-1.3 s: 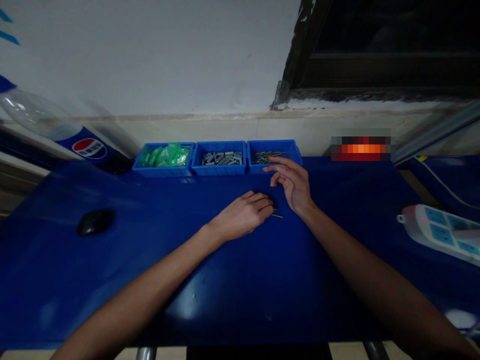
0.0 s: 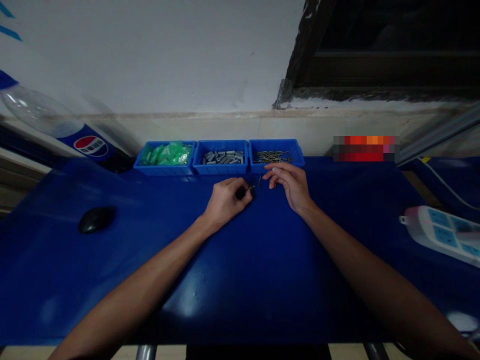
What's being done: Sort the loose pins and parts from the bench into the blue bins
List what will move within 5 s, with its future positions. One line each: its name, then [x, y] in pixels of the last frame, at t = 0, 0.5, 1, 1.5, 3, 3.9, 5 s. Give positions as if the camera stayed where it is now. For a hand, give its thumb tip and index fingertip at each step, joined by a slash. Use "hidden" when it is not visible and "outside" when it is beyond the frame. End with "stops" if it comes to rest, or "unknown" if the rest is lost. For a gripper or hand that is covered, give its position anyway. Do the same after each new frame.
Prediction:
left hand: [248, 192]/[249, 193] [248, 185]/[251, 184] [248, 186]/[247, 185] [250, 187]/[249, 181] [251, 188]/[261, 179] [250, 176]/[247, 175] [254, 187]/[247, 191]
right hand: [274, 169]/[266, 169] [272, 169]/[265, 171] [261, 178]/[258, 179] [260, 181]/[260, 177] [279, 168]/[274, 162] [257, 185]/[256, 181] [271, 166]/[277, 189]

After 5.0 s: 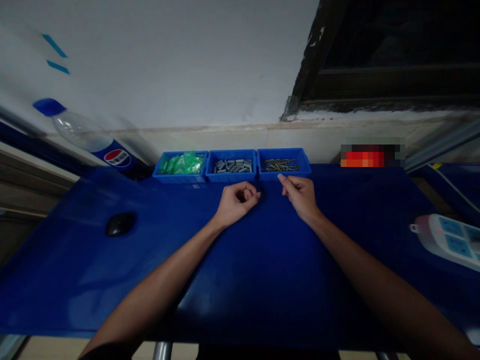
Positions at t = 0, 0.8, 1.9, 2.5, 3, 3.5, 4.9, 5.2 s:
blue plastic bin: [232, 166] [232, 166] [232, 166] [233, 168] [232, 171] [231, 177] [234, 181] [236, 180]
bunch of grey cylindrical parts: [233, 166] [233, 166] [233, 166] [233, 166] [233, 172] [234, 178] [245, 194] [247, 195]
left hand: [263, 194]/[256, 198] [257, 189]/[252, 195] [255, 201]/[260, 202] [219, 178]/[229, 174] [223, 187]/[231, 189] [225, 192]/[232, 191] [249, 205]/[256, 183] [248, 203]/[252, 180]
right hand: [279, 175]/[285, 196] [276, 175]/[278, 193] [278, 182]/[277, 182] [258, 190]/[255, 191] [256, 189]/[256, 191] [256, 192]/[257, 187] [256, 195]/[260, 193] [256, 195]/[259, 193]

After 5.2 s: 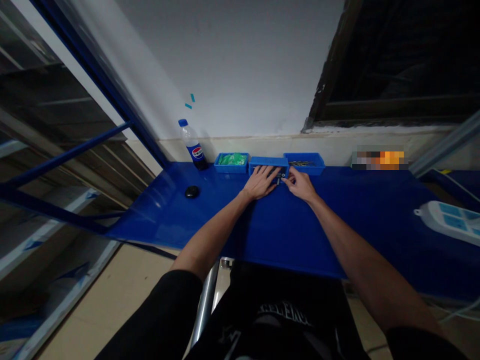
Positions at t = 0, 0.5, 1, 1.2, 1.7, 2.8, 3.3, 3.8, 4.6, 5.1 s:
blue plastic bin: [305, 164] [305, 164] [305, 164] [305, 164] [305, 164] [305, 164] [303, 162] [310, 160] [248, 163] [251, 170]
bunch of grey cylindrical parts: [276, 179] [276, 183] [276, 185] [277, 186] [276, 185] [264, 190] stops
left hand: [276, 184]/[280, 168] [280, 190]/[281, 171] [279, 190]/[278, 175] [279, 189]/[277, 177] [273, 181]/[266, 178] [265, 178]/[263, 168] [267, 178]/[265, 167] [267, 178]/[267, 169] [244, 161]/[241, 155] [252, 167]/[247, 162]
right hand: [282, 180]/[284, 178] [283, 179]/[282, 179] [282, 179]/[283, 179] [283, 178]/[282, 178] [281, 177]/[280, 177] [278, 160]/[278, 160] [296, 166]/[303, 166] [303, 168]/[310, 168] [278, 175]/[283, 175] [271, 184]/[274, 176]

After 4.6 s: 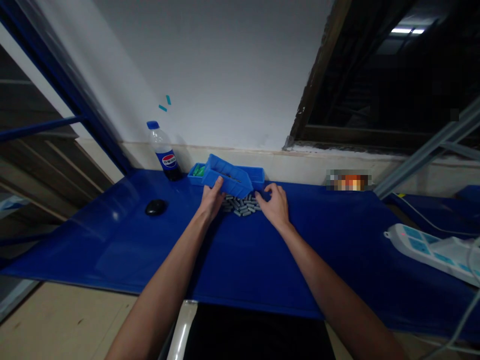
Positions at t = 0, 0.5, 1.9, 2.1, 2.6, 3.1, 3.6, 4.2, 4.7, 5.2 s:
blue plastic bin: [227, 178] [231, 185] [247, 184] [252, 180] [262, 168] [291, 160] [289, 183] [284, 181] stops
left hand: [222, 176]/[220, 168] [231, 183]/[227, 176] [254, 190]/[243, 165] [258, 193]/[250, 166] [267, 178]/[255, 153] [251, 182]/[250, 172] [254, 193]/[251, 183] [238, 189]/[238, 183] [213, 194]/[214, 198] [217, 180]/[222, 173]
right hand: [259, 193]/[265, 192] [252, 202]/[256, 193] [266, 186]/[261, 184] [266, 187]/[262, 185] [262, 194]/[263, 192] [291, 176]/[291, 177] [287, 191]/[286, 185] [271, 189]/[267, 182] [216, 184]/[216, 182] [222, 187]/[226, 183]

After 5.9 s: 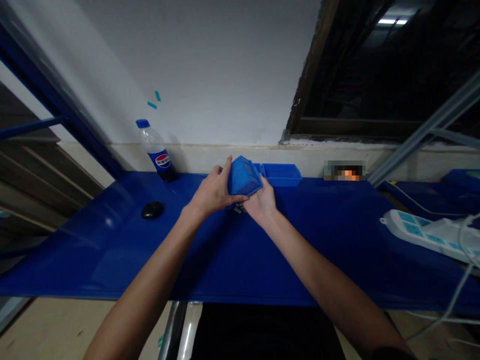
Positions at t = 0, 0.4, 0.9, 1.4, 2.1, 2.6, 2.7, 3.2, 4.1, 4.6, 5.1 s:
blue plastic bin: [244, 177] [248, 181] [241, 181] [236, 183] [201, 178] [183, 166] [189, 170] [198, 174] stops
bunch of green plastic packets: hidden hidden [249, 202] [250, 208] [237, 198] [244, 202] [244, 202] [244, 202] [244, 202] [242, 198] [246, 201]
left hand: [245, 199]/[231, 157] [246, 202]/[241, 161] [240, 202]/[234, 161] [241, 201]/[235, 167] [204, 171]/[196, 163] [187, 175]/[197, 179] [202, 182]/[209, 186] [216, 182]/[219, 182] [222, 183]/[218, 176] [228, 185]/[227, 180] [237, 191]/[238, 186]
right hand: [256, 171]/[242, 169] [258, 183]/[258, 173] [254, 179]/[251, 174] [253, 188]/[248, 184] [239, 191]/[234, 184] [208, 178]/[205, 175] [212, 177]/[208, 175] [242, 174]/[241, 169] [273, 183]/[270, 181] [253, 188]/[253, 180] [267, 184]/[263, 184]

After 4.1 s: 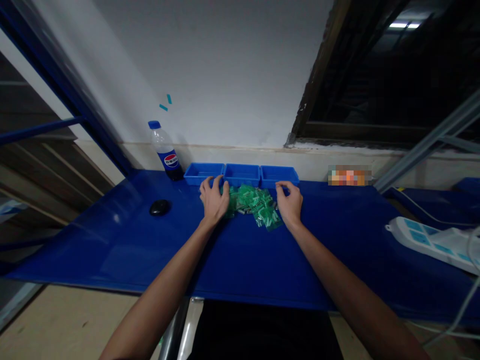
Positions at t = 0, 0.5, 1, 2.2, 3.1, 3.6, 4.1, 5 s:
small green plastic packet: hidden hidden hidden [272, 208] [263, 196] [254, 193] hidden hidden
left hand: [227, 183]/[224, 177] [233, 186]/[232, 180] [241, 192]/[242, 187] [247, 198]/[250, 194] [260, 201]/[254, 211] [251, 192]/[243, 207] [209, 167]/[215, 174] [224, 182]/[227, 177]
right hand: [277, 186]/[274, 184] [258, 189]/[257, 181] [271, 186]/[268, 186] [273, 215]/[287, 206] [265, 196]/[268, 187] [263, 190]/[264, 186] [261, 192]/[261, 191] [255, 179]/[256, 178]

